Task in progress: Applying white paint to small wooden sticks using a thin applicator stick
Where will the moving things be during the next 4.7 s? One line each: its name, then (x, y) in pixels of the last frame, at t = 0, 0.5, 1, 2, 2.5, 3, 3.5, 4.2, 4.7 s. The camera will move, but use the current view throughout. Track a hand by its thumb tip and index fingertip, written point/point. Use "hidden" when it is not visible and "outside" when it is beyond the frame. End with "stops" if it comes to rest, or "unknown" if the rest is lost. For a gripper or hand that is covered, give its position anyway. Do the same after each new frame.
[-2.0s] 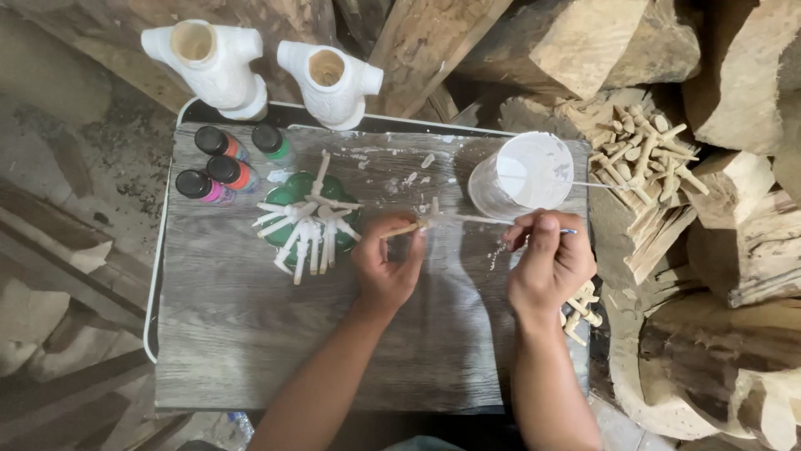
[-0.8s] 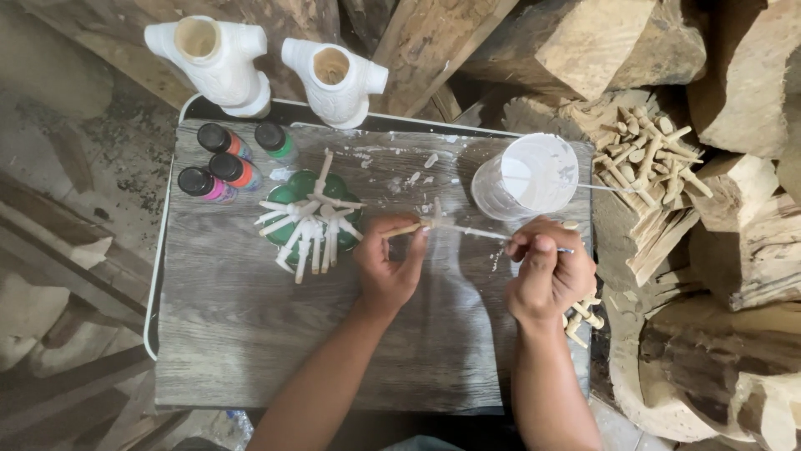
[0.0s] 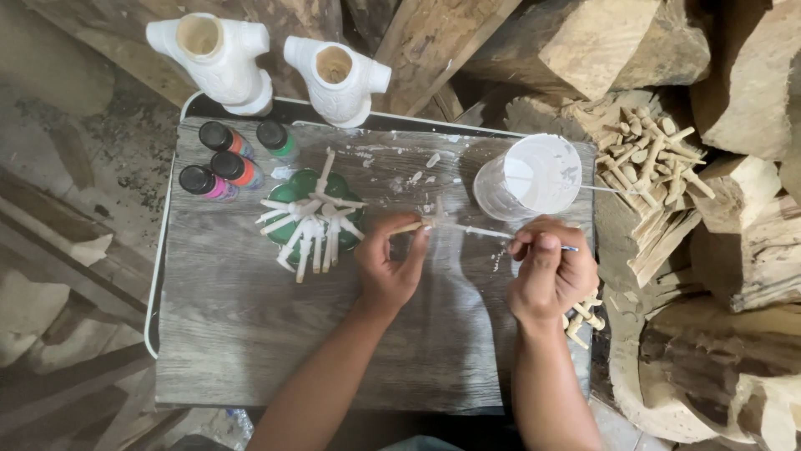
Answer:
small bent wooden stick: (418, 224) (421, 224) (419, 224) (419, 223) (418, 216) (420, 213) (417, 209) (415, 207) (411, 205)
thin paint applicator brush: (507, 236) (516, 245) (510, 241) (506, 243) (500, 233) (494, 232) (496, 223) stops
left hand: (431, 226)/(417, 220) (431, 228)/(421, 224) (429, 223)/(421, 219) (425, 226)/(418, 226) (422, 224)/(414, 219) (426, 224)/(417, 223) (422, 222)/(417, 223) (420, 219)/(413, 224) (414, 218)/(411, 222)
right hand: (550, 236)/(526, 243) (561, 248)/(533, 250) (549, 248)/(526, 252) (544, 251)/(520, 252) (536, 239)/(514, 243) (535, 240)/(510, 244) (536, 229)/(512, 234) (535, 226)/(510, 229) (541, 234)/(514, 236)

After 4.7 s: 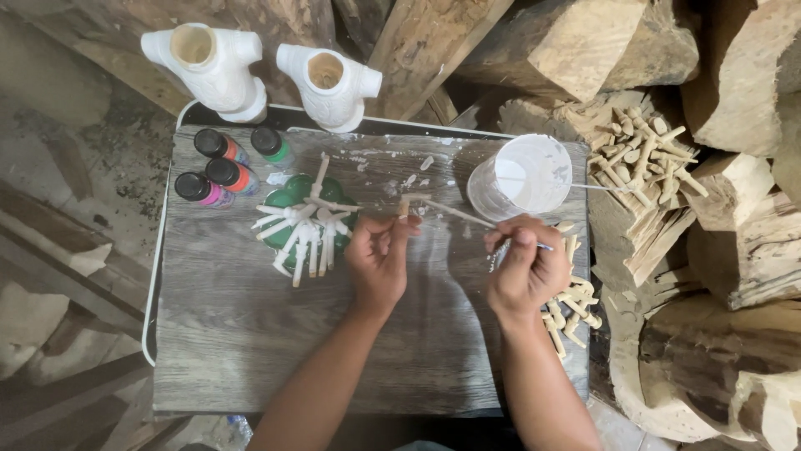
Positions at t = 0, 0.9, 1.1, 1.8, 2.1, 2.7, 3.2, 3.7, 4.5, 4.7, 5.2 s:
small bent wooden stick: (403, 208) (399, 207) (399, 206) (398, 205) (399, 206) (397, 209) (396, 213) (397, 212) (404, 218) (410, 221) (415, 228)
thin paint applicator brush: (487, 223) (499, 219) (478, 231) (489, 220) (489, 220) (493, 234) (496, 232) (488, 231) (493, 223) (496, 226) (505, 227)
left hand: (407, 221)/(403, 225) (396, 216)/(396, 222) (396, 216)/(398, 222) (395, 218)/(395, 220) (393, 217)/(395, 219) (388, 218)/(391, 220) (383, 219)/(391, 222) (387, 220)/(395, 224) (393, 222)/(401, 219) (396, 224)/(406, 226) (403, 230)/(412, 230)
right hand: (530, 233)/(505, 236) (546, 226)/(517, 229) (510, 240)/(488, 243) (534, 228)/(509, 229) (537, 227)/(511, 231) (542, 241)/(515, 244) (550, 241)/(524, 242) (541, 242)/(514, 243) (551, 231)/(523, 233) (555, 229)/(526, 234) (564, 218)/(533, 228)

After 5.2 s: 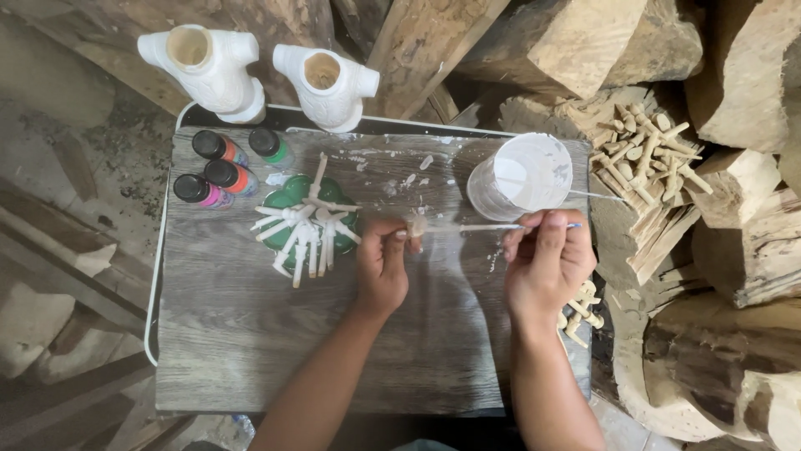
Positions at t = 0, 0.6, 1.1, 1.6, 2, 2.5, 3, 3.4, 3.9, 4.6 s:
small bent wooden stick: (413, 228) (420, 233) (420, 232) (421, 231) (421, 228) (420, 215) stops
thin paint applicator brush: (503, 227) (510, 236) (511, 241) (518, 236) (531, 226) (579, 190) (559, 180) (564, 181) (597, 191) (578, 189)
right hand: (563, 216)/(532, 227) (581, 224)/(545, 234) (579, 236)/(543, 246) (579, 231)/(542, 241) (600, 221)/(570, 230) (637, 202)/(601, 196) (571, 174)/(556, 174) (603, 178)/(580, 179) (650, 213)/(628, 210) (617, 188)/(594, 185)

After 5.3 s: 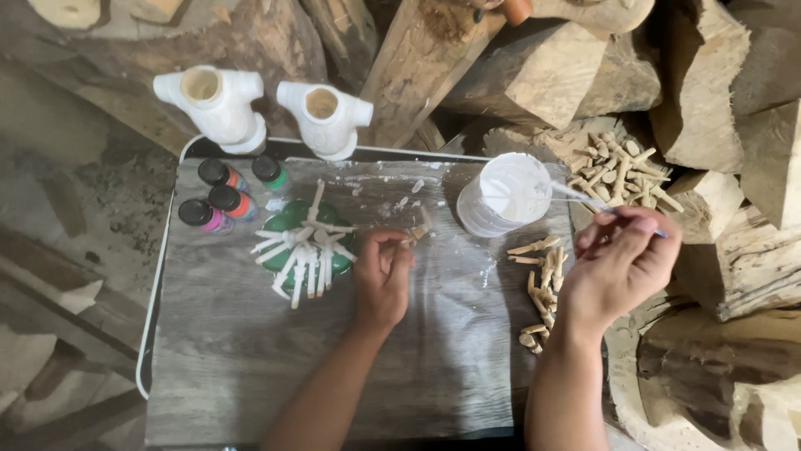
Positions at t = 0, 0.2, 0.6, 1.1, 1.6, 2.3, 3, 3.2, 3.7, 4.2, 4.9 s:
thin paint applicator brush: (601, 207) (584, 228) (494, 233) (490, 231) (496, 225) (498, 227) (498, 236) (494, 230) (490, 240) (471, 253) (468, 254)
right hand: (659, 225)/(627, 211) (629, 244)/(610, 235) (538, 232)/(521, 236) (534, 226)/(517, 234) (544, 222)/(527, 227) (544, 225)/(527, 229) (544, 238)/(527, 238) (535, 230)/(520, 236) (529, 244)/(514, 246) (487, 265)/(483, 260) (481, 270)/(476, 261)

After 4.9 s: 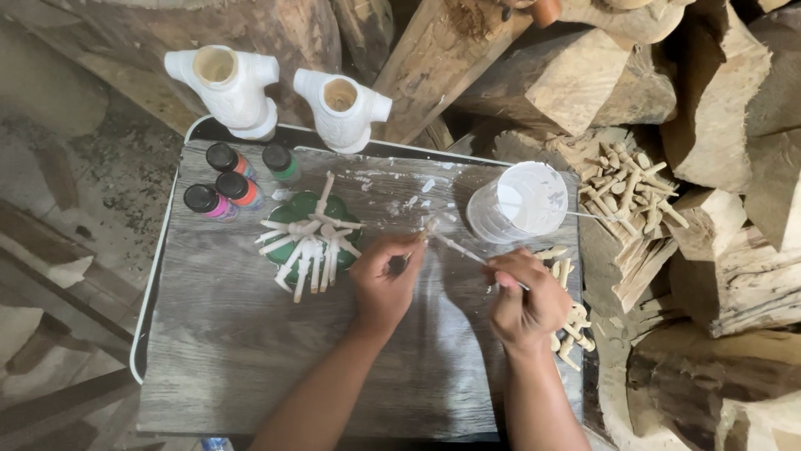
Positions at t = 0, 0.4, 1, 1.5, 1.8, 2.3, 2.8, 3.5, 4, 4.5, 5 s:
thin paint applicator brush: (482, 261) (497, 248) (506, 242) (500, 244) (501, 243) (506, 243) (505, 243) (509, 242) (506, 241) (512, 244) (502, 244)
right hand: (496, 278)/(489, 268) (530, 260)/(515, 258) (553, 237)/(529, 244) (539, 235)/(518, 246) (540, 237)/(519, 245) (547, 243)/(527, 249) (547, 234)/(526, 246) (558, 239)/(536, 247) (550, 238)/(527, 248) (559, 244)/(539, 250) (538, 244)/(519, 253)

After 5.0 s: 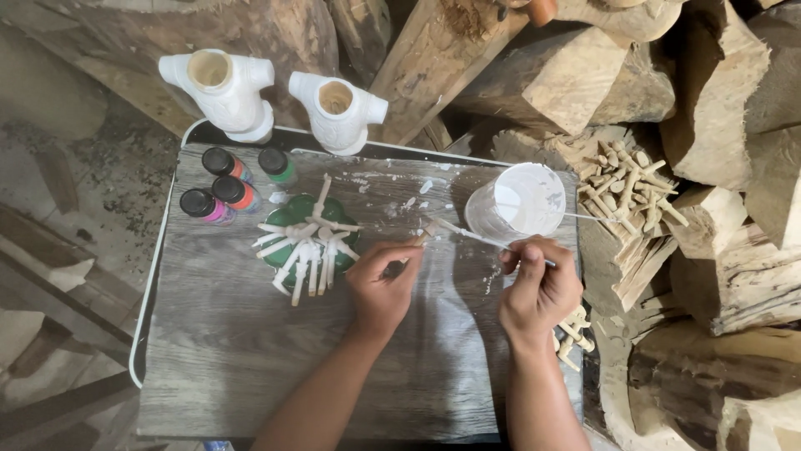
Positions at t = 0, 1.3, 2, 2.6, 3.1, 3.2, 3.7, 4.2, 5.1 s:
right hand: (534, 245)/(515, 253) (547, 254)/(525, 256) (537, 254)/(518, 256) (546, 255)/(525, 259) (538, 247)/(520, 252) (537, 240)/(522, 246) (547, 241)/(532, 246) (534, 238)/(523, 246) (552, 233)/(534, 242)

